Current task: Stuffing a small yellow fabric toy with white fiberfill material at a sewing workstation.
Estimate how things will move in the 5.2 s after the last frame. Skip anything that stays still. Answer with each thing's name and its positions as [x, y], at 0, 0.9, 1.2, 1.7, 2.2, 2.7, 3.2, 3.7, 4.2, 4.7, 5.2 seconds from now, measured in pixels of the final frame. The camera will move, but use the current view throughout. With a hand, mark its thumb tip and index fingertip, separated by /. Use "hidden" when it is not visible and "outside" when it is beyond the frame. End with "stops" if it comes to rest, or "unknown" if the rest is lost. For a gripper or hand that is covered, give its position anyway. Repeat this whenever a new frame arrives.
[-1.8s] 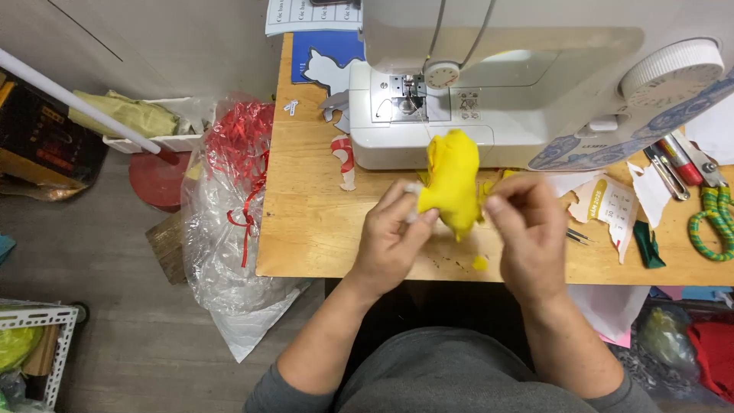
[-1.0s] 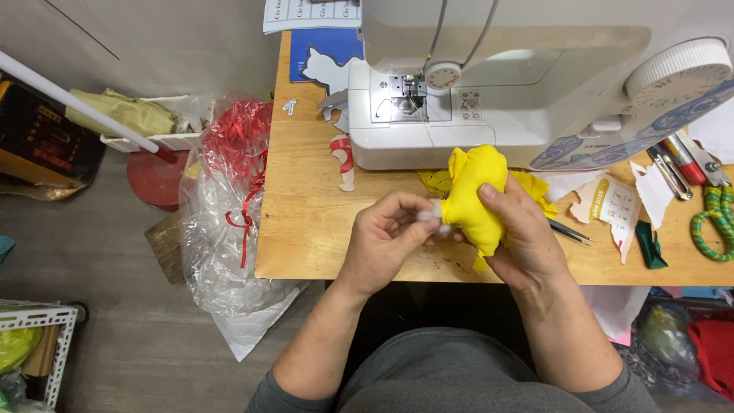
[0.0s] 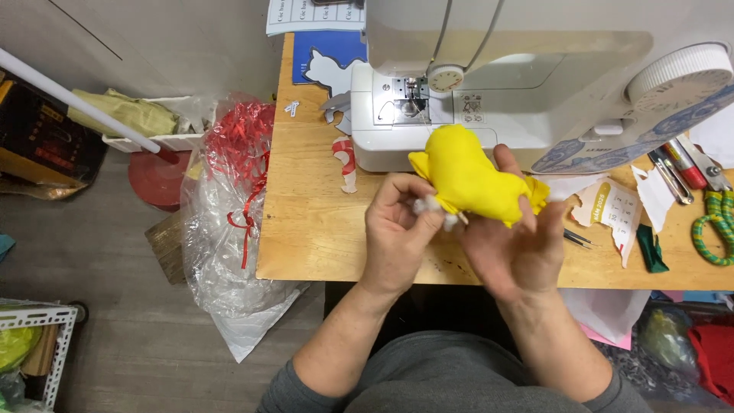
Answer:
yellow fabric toy: [473, 180] [460, 190] [446, 193] [455, 224] [461, 235] [491, 228] [479, 245] [473, 262] [484, 250] [494, 238] [497, 247]
small white fiberfill tuft: [431, 208] [424, 217] [400, 198] [410, 211] [421, 232] [451, 243] hidden hidden hidden [442, 244] [448, 247]
left hand: [449, 211]/[432, 197] [425, 209]/[419, 208] [403, 199]/[415, 173] [415, 211]/[425, 164] [437, 221]/[447, 201] [475, 227]/[496, 190] [451, 244]/[450, 218] [458, 252]/[454, 257] [477, 249]/[480, 237] [459, 224]/[449, 199] [472, 229]/[461, 214]
right hand: [567, 203]/[495, 147] [463, 201]/[476, 181] [475, 213]/[474, 180] [459, 212]/[469, 181] [454, 227]/[466, 182] [478, 235]/[492, 156] [456, 273]/[465, 171] [460, 275]/[440, 240] [485, 256]/[473, 191] [511, 237]/[514, 175] [520, 254]/[512, 193]

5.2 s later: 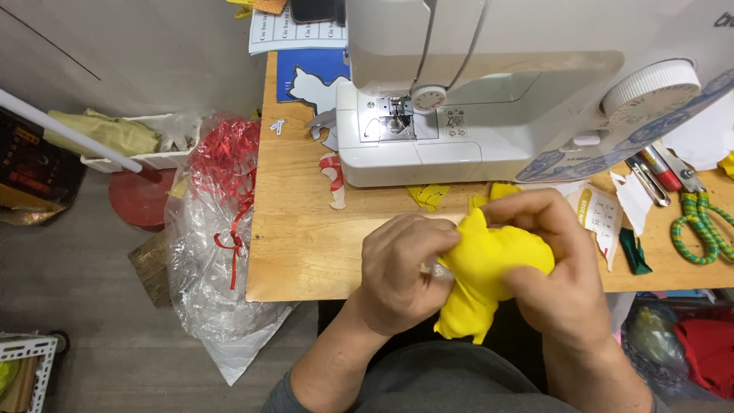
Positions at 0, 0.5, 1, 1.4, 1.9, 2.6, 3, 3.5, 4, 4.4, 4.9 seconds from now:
yellow fabric toy: [486, 267] [487, 236] [489, 237] [489, 243] [485, 246] [481, 247] [489, 254] [480, 242] [467, 230] [460, 223] [468, 245]
small white fiberfill tuft: [438, 270] [452, 221] [467, 242] hidden hidden hidden hidden hidden hidden hidden hidden
left hand: [461, 250]/[449, 238] [455, 236]/[440, 240] [468, 245]/[464, 240] [485, 297]/[491, 204] [472, 256]/[474, 243] [459, 244]/[450, 238] [453, 256]/[497, 235] [486, 267]/[478, 232] [442, 233]/[446, 224] [445, 237]/[439, 224] [469, 248]/[477, 219]
right hand: [509, 274]/[498, 213] [510, 219]/[519, 206] [509, 233]/[516, 209] [495, 245]/[508, 227] [492, 243]/[488, 214] [469, 264]/[489, 224] [471, 255]/[483, 242] [492, 236]/[476, 205] [481, 250]/[478, 177] [473, 240]/[497, 171] [446, 248]/[456, 195]

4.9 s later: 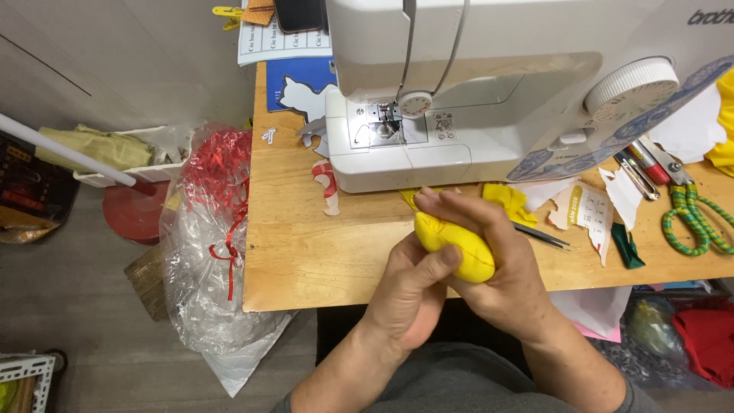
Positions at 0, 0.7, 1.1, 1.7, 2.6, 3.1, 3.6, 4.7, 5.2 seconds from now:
yellow fabric toy: [456, 245] [467, 233] [461, 234] [476, 215] [461, 225] [462, 226] [452, 229] [413, 220] [434, 231]
left hand: [458, 248]/[465, 219] [433, 228]/[464, 212] [429, 234]/[464, 206] [458, 249]/[456, 242] [459, 252]/[449, 242] [485, 270]/[472, 249] [465, 254]/[459, 230] [415, 237]/[386, 252] [390, 240]/[385, 228]
right hand: [435, 250]/[443, 197] [444, 265]/[455, 203] [440, 243]/[417, 223] [496, 192]/[451, 187] [474, 181]/[446, 190] [467, 188]/[449, 183] [456, 197]/[454, 195] [455, 230]/[428, 201] [429, 249]/[437, 192]

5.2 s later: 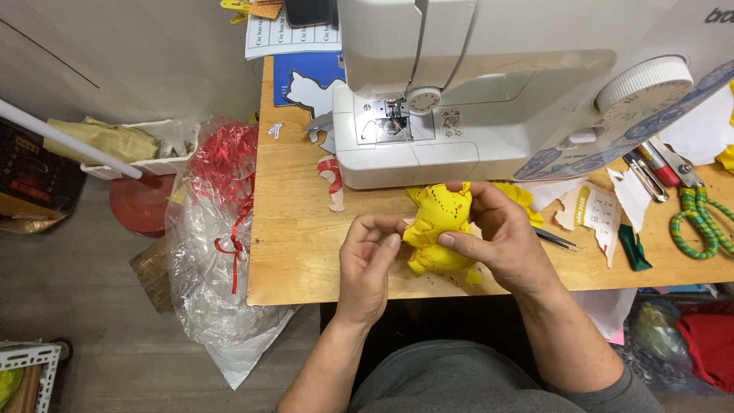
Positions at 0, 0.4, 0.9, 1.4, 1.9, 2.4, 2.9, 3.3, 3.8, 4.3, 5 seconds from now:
yellow fabric toy: [440, 227] [442, 231] [448, 250] [444, 252] [446, 250] [455, 264] [456, 264] [456, 263] [462, 275] [439, 257] [427, 236]
left hand: [397, 235]/[391, 223] [418, 240]/[413, 225] [444, 254]/[428, 216] [415, 225]/[412, 221] [438, 251]/[427, 224] [456, 266]/[440, 242] [450, 255]/[435, 237] [449, 258]/[429, 237] [452, 275]/[435, 249] [415, 238]/[399, 228] [420, 240]/[413, 237]
right hand: [436, 245]/[444, 188] [445, 240]/[440, 181] [444, 268]/[434, 197] [453, 272]/[435, 208] [455, 273]/[437, 209] [440, 219]/[438, 226] [450, 204]/[444, 222] [448, 231]/[446, 233] [467, 228]/[447, 230] [468, 222]/[472, 206] [445, 228]/[447, 234]

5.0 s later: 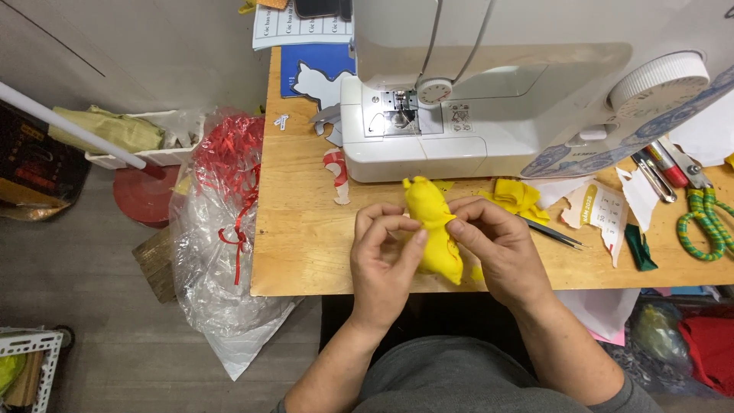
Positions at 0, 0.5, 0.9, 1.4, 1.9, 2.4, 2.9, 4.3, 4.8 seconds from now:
yellow fabric toy: [434, 229] [427, 230] [425, 236] [426, 234] [427, 231] [426, 225] [425, 222] [416, 238] [417, 241]
left hand: [427, 233]/[420, 230] [438, 235]/[431, 231] [421, 227]/[424, 233] [425, 224]/[429, 231] [426, 230]/[428, 226] [427, 227]/[431, 235] [417, 225]/[428, 231] [273, 265]/[275, 268] [277, 248]/[278, 254]
right hand: [452, 222]/[453, 228] [443, 227]/[439, 232] [444, 226]/[436, 229] [433, 236]/[435, 229] [445, 212]/[434, 229] [436, 226]/[434, 231] [432, 226]/[430, 224] [439, 233]/[439, 228] [442, 234]/[441, 227]

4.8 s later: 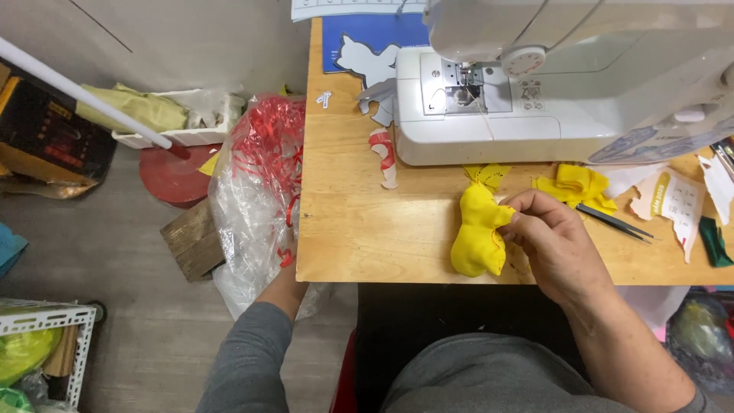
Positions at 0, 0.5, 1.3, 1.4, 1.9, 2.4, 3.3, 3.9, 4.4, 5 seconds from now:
yellow fabric toy: [478, 232] [487, 226] [486, 219] [489, 218] [492, 198] [535, 156] [544, 144] [543, 136] [555, 150] [568, 135]
large white fiberfill clump: hidden hidden hidden hidden [317, 249] [515, 231] [515, 231] [520, 225] [542, 242] [550, 223]
left hand: [311, 232]/[311, 239] [300, 230]/[303, 239] [299, 249]/[296, 242] [289, 254]/[290, 238] [326, 278]/[307, 230] [525, 232]/[521, 187] [538, 218]/[527, 159] [529, 199]/[514, 184] [552, 221]/[555, 202] [555, 207]/[567, 193]
right hand: [507, 226]/[508, 218] [516, 219]/[515, 216] [517, 207]/[510, 206] [517, 207]/[511, 204] [528, 199]/[525, 195] [533, 192]/[531, 189] [534, 208]/[537, 188] [559, 193]/[555, 185] [568, 181]/[568, 184] [558, 192]/[566, 176]

